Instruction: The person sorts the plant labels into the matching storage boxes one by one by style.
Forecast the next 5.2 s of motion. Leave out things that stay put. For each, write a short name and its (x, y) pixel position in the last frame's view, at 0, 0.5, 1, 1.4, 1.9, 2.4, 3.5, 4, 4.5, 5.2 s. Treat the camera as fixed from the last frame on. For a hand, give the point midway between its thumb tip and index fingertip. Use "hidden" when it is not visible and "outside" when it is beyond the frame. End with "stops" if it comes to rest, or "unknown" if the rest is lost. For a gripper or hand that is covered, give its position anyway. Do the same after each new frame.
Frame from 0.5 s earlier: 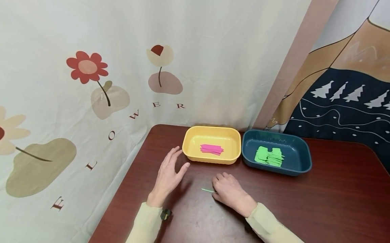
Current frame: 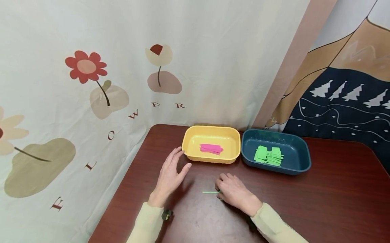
green T-shaped plant label: (217, 193) (228, 193) (233, 194) (233, 194) (235, 193) (235, 194) (246, 188) (266, 178) (280, 163) (274, 152)
left hand: (181, 158) (184, 159) (189, 160) (191, 160) (192, 161) (192, 161) (210, 159) (228, 162) (242, 168) (247, 171)
right hand: (213, 194) (224, 193) (230, 197) (232, 197) (232, 197) (232, 197) (241, 186) (263, 175) (279, 156) (272, 145)

